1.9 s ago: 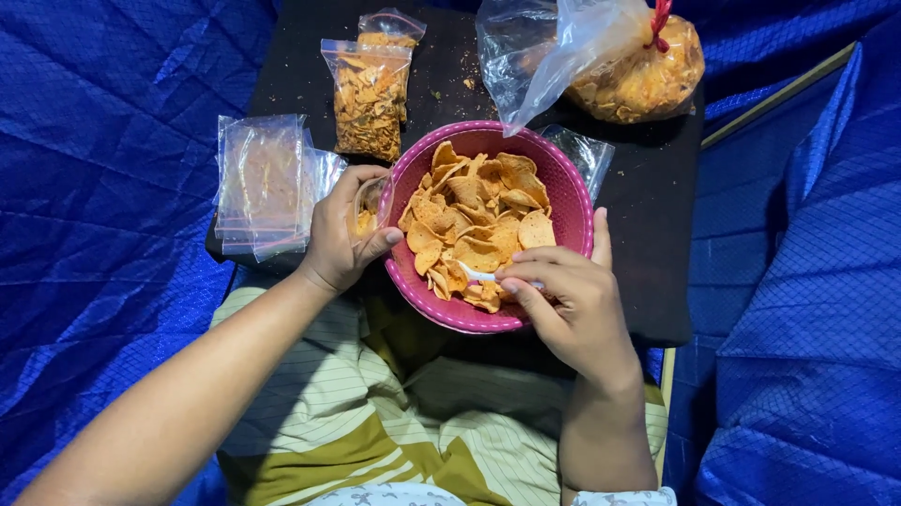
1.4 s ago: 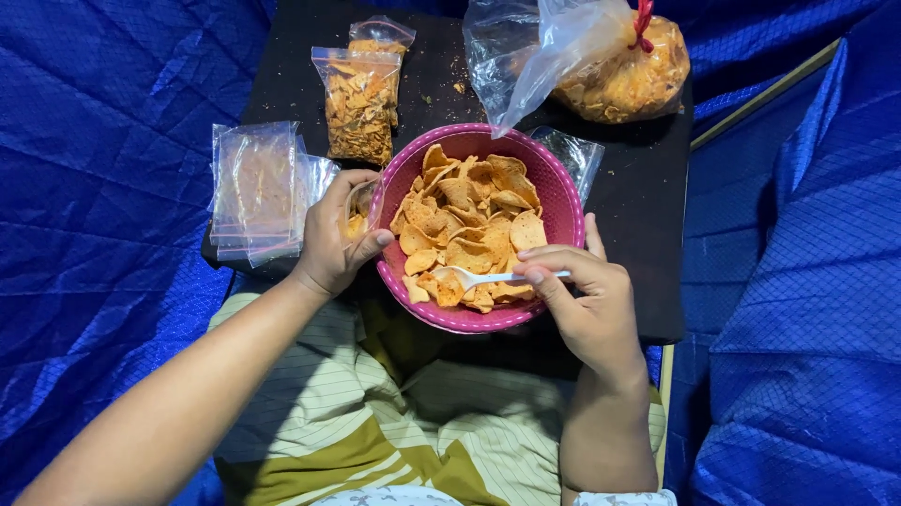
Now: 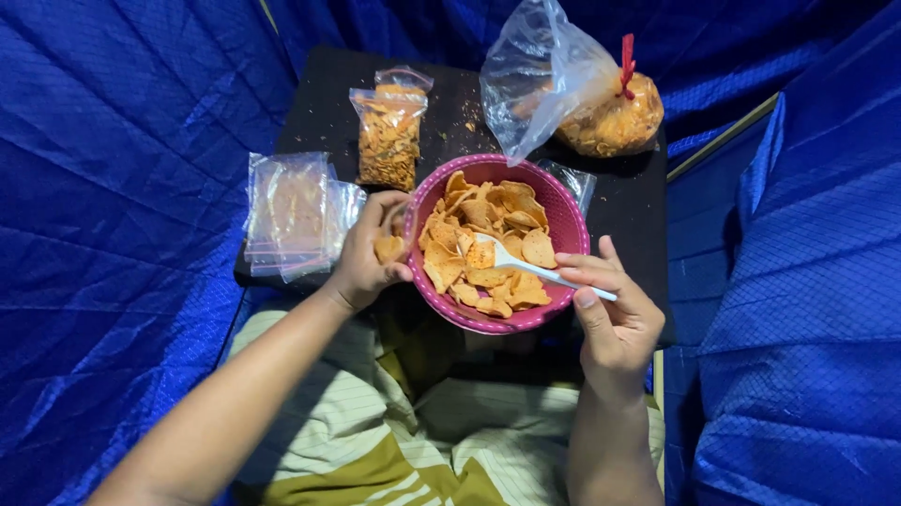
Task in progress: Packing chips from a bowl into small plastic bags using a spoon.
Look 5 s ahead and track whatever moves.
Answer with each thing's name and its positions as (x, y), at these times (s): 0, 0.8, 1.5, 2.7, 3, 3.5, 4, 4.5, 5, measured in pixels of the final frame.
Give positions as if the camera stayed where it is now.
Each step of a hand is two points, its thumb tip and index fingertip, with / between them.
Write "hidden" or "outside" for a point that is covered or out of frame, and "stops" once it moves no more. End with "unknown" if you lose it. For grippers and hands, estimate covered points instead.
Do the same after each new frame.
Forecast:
white plastic spoon: (538, 270) (434, 242) (488, 241) (524, 275) (543, 271) (496, 284) (484, 280) (541, 253) (576, 263)
left hand: (409, 284)/(408, 195) (405, 291)/(397, 202) (399, 281)/(396, 195) (415, 272)/(405, 198) (415, 269)/(404, 199) (417, 273)/(408, 201) (418, 269)/(408, 200) (413, 269)/(411, 197) (420, 281)/(422, 213)
right hand: (580, 287)/(564, 278) (464, 257)/(456, 245) (520, 261)/(524, 248) (555, 279)/(547, 278) (565, 274)/(559, 276) (505, 300)/(499, 292) (512, 296)/(499, 286) (578, 266)/(561, 262) (615, 277)/(595, 272)

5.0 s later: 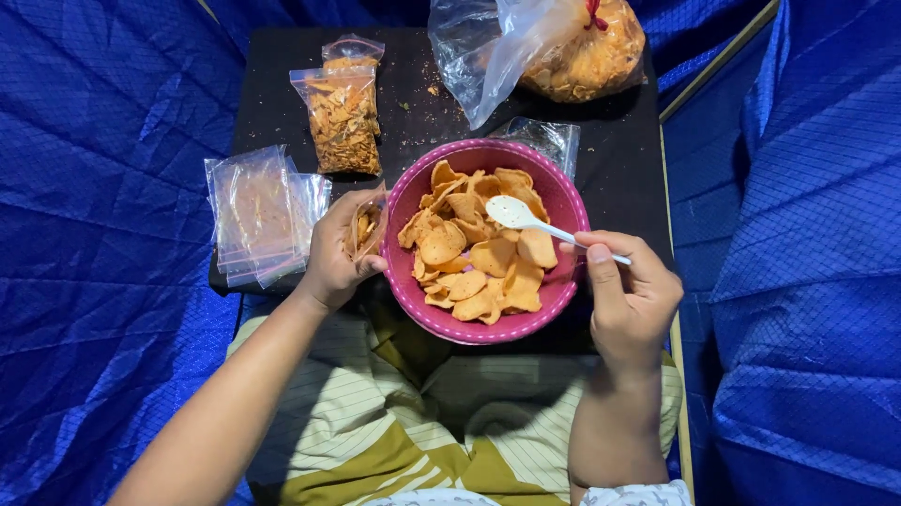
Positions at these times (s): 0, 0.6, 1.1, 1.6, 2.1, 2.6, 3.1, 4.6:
white plastic spoon: (552, 231) (515, 245) (494, 273) (510, 277) (512, 242) (534, 257) (481, 245) (452, 270)
small clear bag partly filled with chips: (365, 229) (364, 225) (363, 224) (364, 221) (365, 222) (367, 222) (358, 224) (339, 220)
left hand: (388, 272)/(387, 197) (384, 267)/(381, 193) (383, 259)/(381, 193) (383, 254)/(382, 192) (383, 252)/(381, 188) (384, 251)/(384, 188) (386, 252)/(384, 188) (380, 242)/(369, 184)
right hand: (595, 241)/(575, 238) (546, 266)/(535, 262) (527, 294)/(519, 295) (534, 280)/(529, 293) (547, 266)/(530, 263) (580, 270)/(556, 283) (507, 263)/(499, 255) (480, 278)/(472, 270)

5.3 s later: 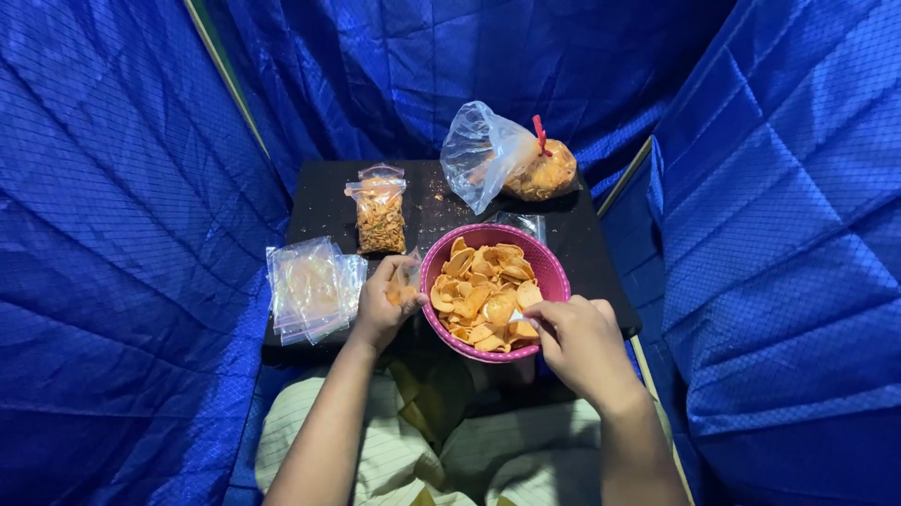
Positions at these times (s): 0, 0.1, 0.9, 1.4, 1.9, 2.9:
white plastic spoon: (515, 316) (515, 318) (506, 314) (501, 312) (504, 301) (523, 299)
small clear bag partly filled with chips: (403, 287) (402, 290) (399, 291) (400, 288) (403, 285) (400, 306)
left hand: (438, 297)/(418, 264) (437, 301)/(414, 266) (431, 307)/(412, 266) (426, 290)/(412, 265) (427, 290)/(412, 265) (404, 314)/(404, 270)
right hand: (534, 322)/(527, 320) (534, 323)/(526, 321) (507, 319)/(503, 313) (525, 322)/(518, 311) (532, 313)/(525, 307) (543, 307)/(546, 303)

